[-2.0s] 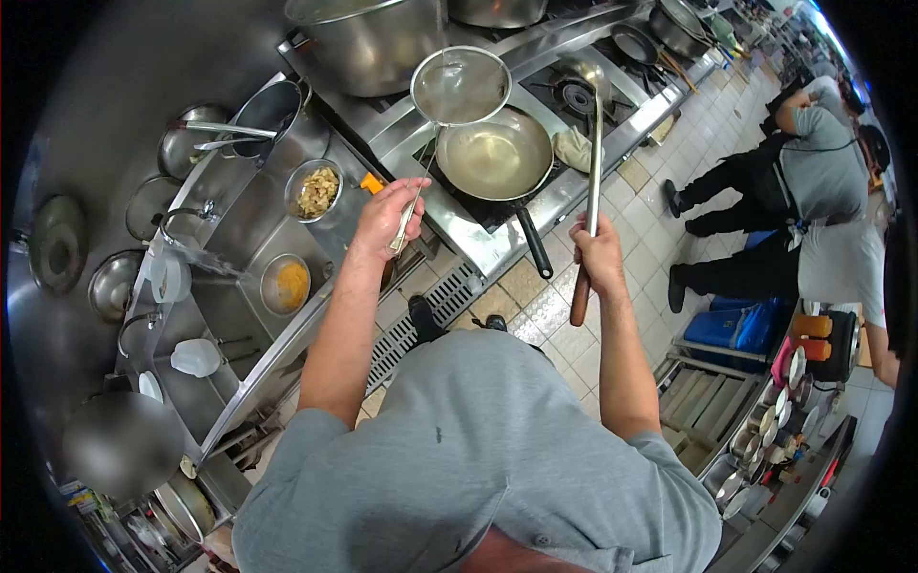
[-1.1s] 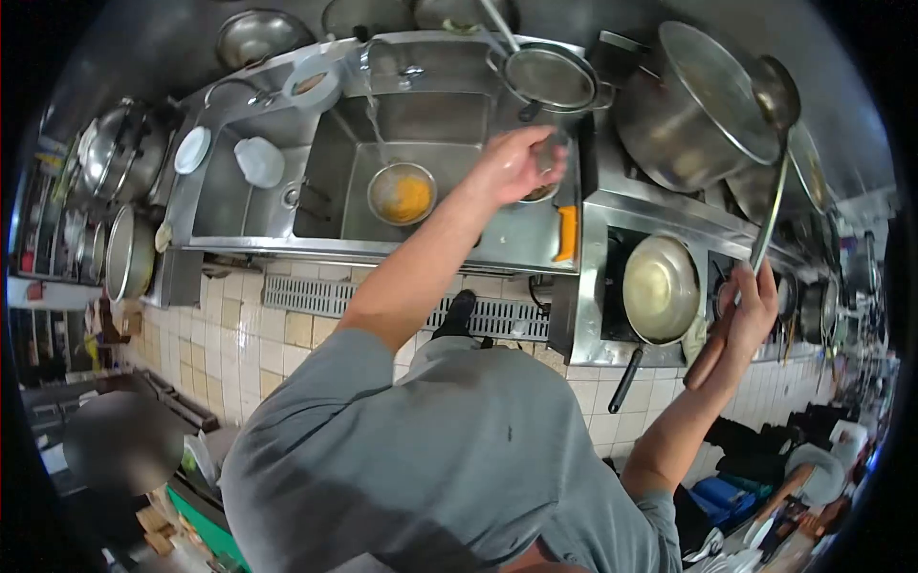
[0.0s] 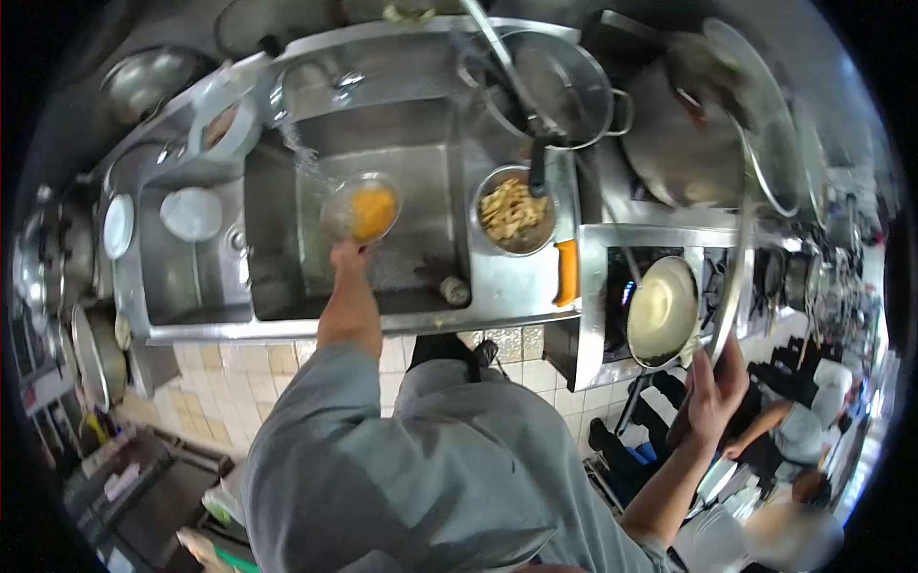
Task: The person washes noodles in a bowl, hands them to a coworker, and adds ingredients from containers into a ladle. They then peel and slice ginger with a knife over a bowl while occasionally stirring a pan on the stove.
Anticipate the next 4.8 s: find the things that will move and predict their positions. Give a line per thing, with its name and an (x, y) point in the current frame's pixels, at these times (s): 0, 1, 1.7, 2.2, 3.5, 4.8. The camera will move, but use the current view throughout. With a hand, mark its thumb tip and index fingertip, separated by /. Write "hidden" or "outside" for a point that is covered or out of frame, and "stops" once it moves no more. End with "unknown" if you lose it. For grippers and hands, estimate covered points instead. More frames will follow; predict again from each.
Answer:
long steel ladle with wooden handle: (742, 244) (607, 207) stops
steel noodle bowl: (361, 209) (314, 181) (328, 186) (320, 187) (440, 336) (381, 226)
clump of yellow noodles: (372, 212) (318, 193) (306, 183) (302, 188) (429, 328) (382, 242)
left hand: (349, 229)/(345, 231) (296, 220)/(296, 210) (292, 212)/(295, 199) (288, 204)/(290, 192) (321, 169)/(327, 169) (385, 295)/(407, 288)
right hand: (701, 348)/(711, 323) (406, 272)/(408, 269) (315, 184)/(331, 164) (346, 199)/(364, 174) (442, 388)/(461, 371) (412, 421)/(416, 411)

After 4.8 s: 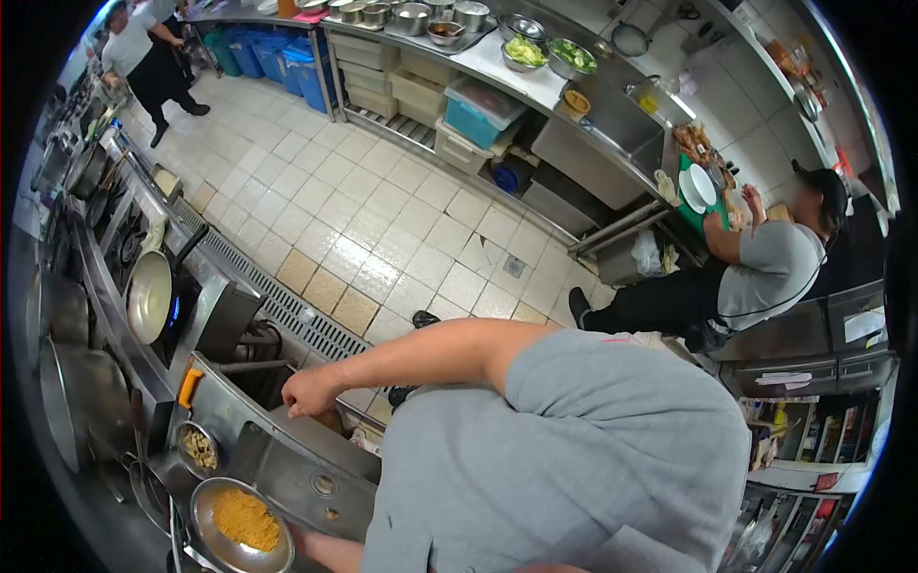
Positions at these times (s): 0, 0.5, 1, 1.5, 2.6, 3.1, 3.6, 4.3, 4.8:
long steel ladle with wooden handle: (141, 458) (141, 458) (141, 458) (141, 458) (141, 458) (141, 458) (141, 458) (141, 458) (112, 333)
steel noodle bowl: (241, 527) (370, 265) (631, 128) (612, 110) (554, 18) (566, 30) (600, 87) hidden hidden
clump of yellow noodles: (245, 520) (368, 261) (629, 127) (611, 113) (554, 22) (561, 28) (614, 99) hidden hidden
left hand: (266, 493)/(263, 477) (330, 304)/(342, 293) (369, 351)/(370, 356) (351, 283)/(350, 289) (440, 200)/(433, 203) (505, 155)/(494, 156) (492, 150)/(483, 151) (374, 329)/(377, 333) (126, 432)/(126, 409)
right hand: (294, 413)/(298, 407) (425, 247)/(413, 237) (643, 146)/(646, 146) (622, 126)/(620, 126) (560, 30)/(565, 34) (569, 47)/(575, 49) (604, 100)/(612, 108) (608, 103)/(601, 110) (403, 165)/(403, 158)

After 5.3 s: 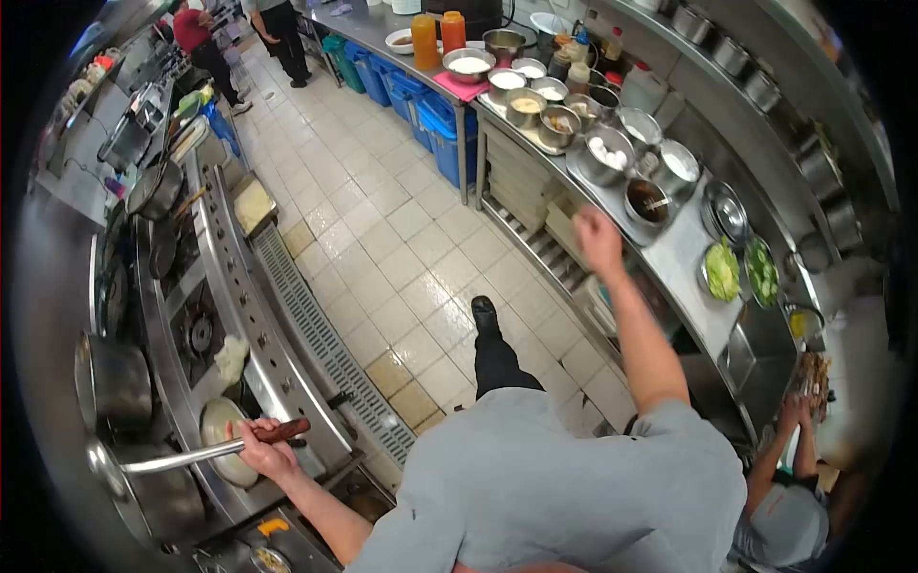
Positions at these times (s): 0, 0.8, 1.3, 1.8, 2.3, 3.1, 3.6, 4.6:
long steel ladle with wooden handle: (194, 456) (341, 43) (341, 5) outside outside outside outside outside
small metal spoon: hidden hidden (541, 81) (557, 91) (526, 45) (564, 63) (539, 109) (519, 104)
left hand: (233, 423)/(230, 420) (283, 67)/(284, 71) (302, 19)/(302, 29) outside outside outside outside outside
right hand: (576, 220)/(579, 210) (545, 54)/(545, 57) (555, 71)/(553, 73) (573, 80)/(569, 81) (538, 37)/(538, 40) (559, 57)/(559, 62) (556, 103)/(553, 107) (539, 62)/(542, 64)

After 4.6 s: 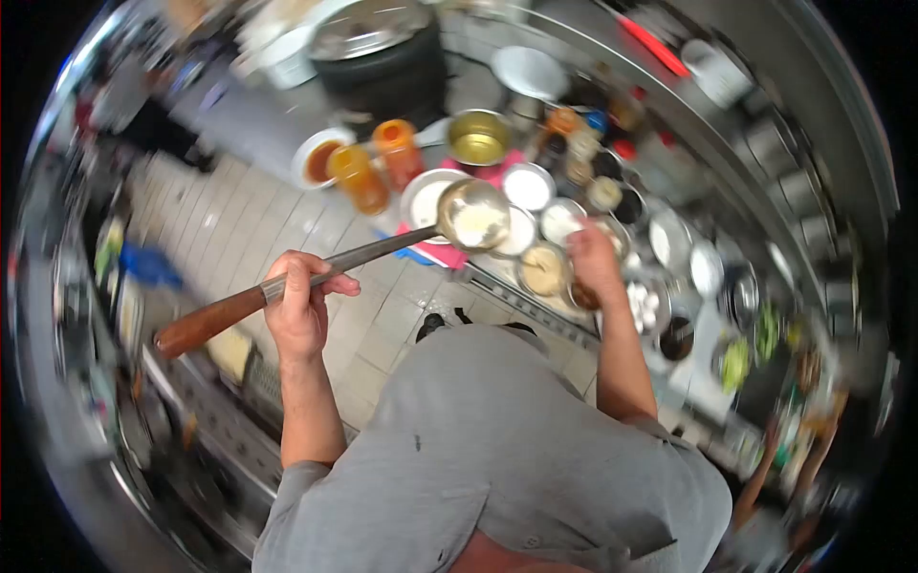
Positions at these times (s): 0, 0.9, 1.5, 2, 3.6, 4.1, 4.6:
long steel ladle with wooden handle: (351, 259) outside outside outside hidden hidden hidden
dark sauce squeeze bottle: hidden hidden outside outside hidden (581, 168) (581, 168)
left hand: (292, 258)/(320, 270) outside outside outside outside unknown
right hand: (568, 234)/(569, 227) (532, 174)/(545, 158) outside outside (599, 197)/(611, 176) unknown

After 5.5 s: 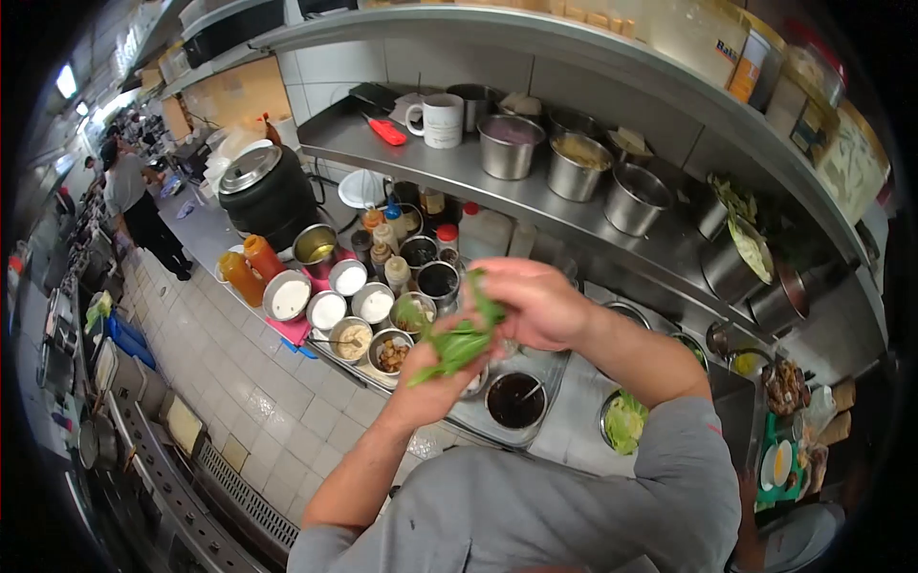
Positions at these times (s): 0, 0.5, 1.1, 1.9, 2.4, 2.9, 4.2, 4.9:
bunch of green vegetable leaves: (459, 337) (291, 516) (266, 543) outside hidden hidden hidden hidden
small white food slices: hidden hidden hidden outside (250, 572) hidden hidden hidden
green plastic container lid: hidden hidden hidden hidden hidden (193, 33) outside outside
left hand: (482, 369)/(465, 317) (295, 516)/(299, 504) (261, 551)/(262, 542) outside outside outside outside outside
right hand: (495, 273)/(472, 270) (499, 103)/(489, 94) (430, 117)/(415, 108) outside outside/(245, 567) (289, 285)/(271, 247) outside outside

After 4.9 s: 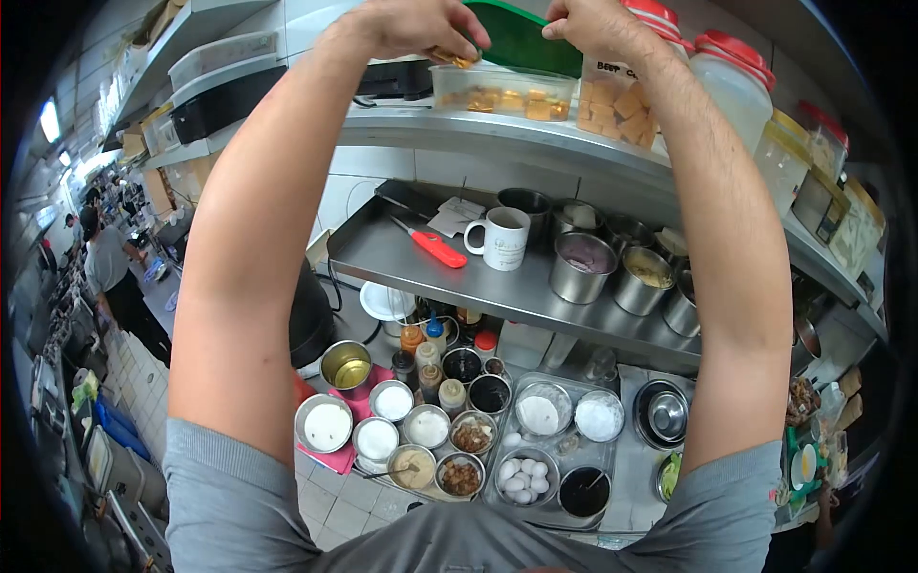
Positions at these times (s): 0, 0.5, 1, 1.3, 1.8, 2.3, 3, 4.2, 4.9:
green plastic container lid: (524, 39) (468, 85) hidden hidden hidden hidden hidden hidden hidden
gold foil-wrapped bouillon cube: (453, 57) (284, 368) outside outside hidden hidden hidden hidden hidden
left hand: (470, 53)/(477, 49) (274, 361)/(276, 341) outside outside unknown
right hand: (557, 29)/(558, 29) (467, 37)/(465, 31) outside outside unknown

